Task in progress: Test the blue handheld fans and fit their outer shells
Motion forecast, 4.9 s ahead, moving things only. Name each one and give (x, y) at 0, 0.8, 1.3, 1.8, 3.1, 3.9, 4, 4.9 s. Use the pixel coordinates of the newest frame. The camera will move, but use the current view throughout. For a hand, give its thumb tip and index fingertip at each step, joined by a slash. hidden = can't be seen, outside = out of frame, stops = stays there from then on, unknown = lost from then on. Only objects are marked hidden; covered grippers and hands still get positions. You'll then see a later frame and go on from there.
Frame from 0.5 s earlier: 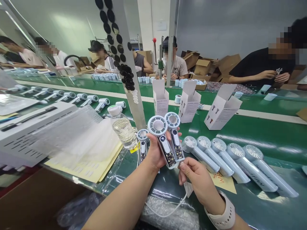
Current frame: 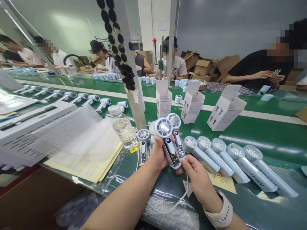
light blue handheld fan: (167, 141) (169, 140) (168, 141) (171, 139) (148, 141) (190, 172) (193, 174) (163, 149)
light blue handheld fan: (177, 135) (178, 136) (177, 136) (181, 137) (165, 139) (204, 183) (206, 185) (184, 151)
white charging cable: (175, 207) (176, 214) (174, 215) (174, 213) (157, 206) (179, 218) (180, 219) (163, 212)
left hand: (154, 136)/(173, 143) (156, 134)/(174, 143) (156, 136)/(174, 143) (182, 149)/(178, 138) (135, 139)/(160, 140) (195, 163)/(206, 179) (197, 166)/(209, 180) (149, 141)/(172, 155)
right hand: (182, 157)/(181, 169) (175, 165)/(178, 176) (175, 166)/(177, 176) (177, 162)/(181, 175) unknown

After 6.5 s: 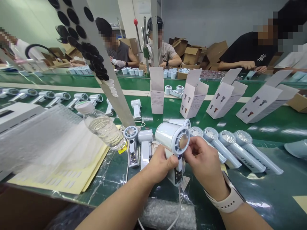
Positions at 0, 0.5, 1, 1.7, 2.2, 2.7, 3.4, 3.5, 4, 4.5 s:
light blue handheld fan: (174, 151) (173, 150) (173, 148) (170, 146) (147, 138) (149, 137) (150, 136) (147, 135) (140, 136) (164, 136)
light blue handheld fan: (183, 138) (183, 138) (185, 141) (183, 142) (165, 134) (166, 134) (163, 129) (162, 128) (155, 130) hidden
white charging cable: (177, 218) (170, 229) outside outside outside outside (168, 220) (168, 220) (169, 223) (170, 226)
left hand: (178, 159)/(188, 151) (175, 156)/(184, 154) (172, 149)/(182, 155) (158, 140)/(177, 151) (131, 129)/(156, 141) (135, 128)/(157, 139) (136, 131)/(157, 137) (133, 132)/(155, 136) (123, 129)/(151, 137) (155, 139)/(172, 139)
right hand: (186, 145)/(187, 150) (184, 145)/(185, 149) (186, 146)/(188, 149) (188, 138)/(192, 146) (184, 145)/(183, 138) (184, 141)/(189, 148) (177, 147)/(179, 161) (169, 154)/(169, 173) (158, 185)/(171, 194) (171, 160)/(166, 141)

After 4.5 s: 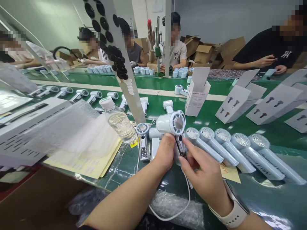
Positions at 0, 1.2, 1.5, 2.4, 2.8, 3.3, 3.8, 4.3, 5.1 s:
light blue handheld fan: (175, 132) (175, 131) (177, 130) (177, 131) (176, 127) (178, 125) (175, 130) (172, 127) (175, 129)
light blue handheld fan: hidden (207, 131) (206, 131) (205, 131) (212, 132) (215, 129) (207, 131) (204, 130) (205, 133)
left hand: (167, 134)/(182, 136) (177, 134)/(182, 136) (174, 128)/(184, 131) (171, 125)/(179, 132) (189, 145)/(181, 129) (176, 127)/(181, 125) (183, 144)/(180, 129) (183, 139)/(180, 122) (184, 135)/(179, 131)
right hand: (181, 155)/(177, 137) (198, 138)/(197, 136) (197, 138)/(197, 137) (207, 131)/(197, 133) (220, 129)/(201, 133) (222, 128)/(206, 130) (204, 141)/(197, 133) (200, 139)/(196, 130) (201, 136)/(195, 135)

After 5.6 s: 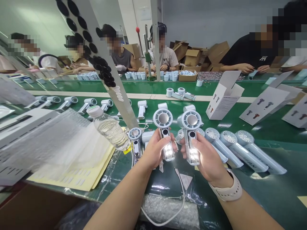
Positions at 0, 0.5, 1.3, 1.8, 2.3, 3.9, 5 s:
light blue handheld fan: (165, 133) (166, 135) (168, 133) (167, 132) (167, 131) (178, 138) (144, 141)
light blue handheld fan: (191, 135) (193, 135) (195, 134) (193, 134) (194, 132) (199, 139) (256, 151)
left hand: (173, 137)/(170, 132) (167, 130)/(164, 132) (167, 137)/(171, 133) (164, 133)/(170, 130) (165, 135)/(169, 129) (175, 143)/(172, 133) (161, 144)/(159, 134)
right hand: (190, 137)/(185, 138) (198, 129)/(185, 138) (203, 133)/(190, 131) (199, 133)/(191, 128) (201, 130)/(190, 126) (202, 132)/(195, 129) (224, 155)/(218, 142)

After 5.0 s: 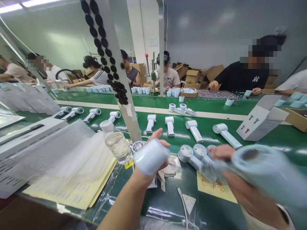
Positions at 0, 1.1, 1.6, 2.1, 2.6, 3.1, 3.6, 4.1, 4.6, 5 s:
light blue handheld fan: (151, 158) outside outside hidden hidden hidden hidden hidden hidden hidden
light blue handheld fan: (257, 174) outside outside hidden hidden hidden hidden hidden hidden hidden
white charging cable: (186, 216) (186, 216) (186, 216) (186, 216) (186, 216) outside outside outside outside outside
light blue handheld fan: (194, 130) (194, 130) (194, 130) (186, 139) (170, 159) (159, 149) (161, 154) (156, 153) (159, 155) (160, 157)
light blue handheld fan: (226, 134) (226, 134) (232, 133) (213, 141) (183, 152) (168, 144) (171, 146) (167, 146) (170, 147) (172, 147)
left hand: (168, 162)/(165, 151) (181, 151)/(175, 141) (182, 155)/(181, 148) (182, 164)/(182, 152) (166, 149)/(179, 150) (147, 144)/(164, 145) (146, 150)/(166, 154) (141, 147)/(161, 153) (146, 152)/(166, 156) (146, 153)/(169, 153)
right hand: (228, 176)/(222, 163) outside (249, 142)/(248, 139) unknown

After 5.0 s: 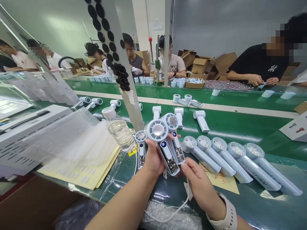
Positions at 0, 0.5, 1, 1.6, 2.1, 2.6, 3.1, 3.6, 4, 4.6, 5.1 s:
white charging cable: (175, 213) (180, 204) stops
light blue handheld fan: (163, 144) (191, 135) (195, 137) (194, 139) (197, 141) (196, 144) (194, 143) (194, 144) (193, 146) (193, 141) (195, 140)
light blue handheld fan: (175, 136) (212, 143) (204, 148) (201, 149) (205, 150) (208, 150) (210, 149) (211, 149) (204, 152) (206, 151) (208, 155)
left hand: (148, 139)/(172, 141) (177, 139)/(178, 140) (184, 151)/(182, 142) (181, 146)/(180, 138) (184, 147)/(183, 146) (185, 149)/(182, 145) (185, 147)/(182, 144) (187, 148)/(183, 146) (180, 142)/(178, 142) (175, 139)/(180, 146) (189, 151)/(183, 141)
right hand: (182, 162)/(181, 174) (199, 154)/(198, 147) (199, 156)/(194, 146) (197, 158)/(192, 152) (201, 154)/(195, 151) (204, 154)/(198, 152) (206, 149)/(202, 148) (212, 146)/(204, 152) (211, 146)/(196, 146) (211, 147)/(202, 152) (211, 149)/(201, 152)

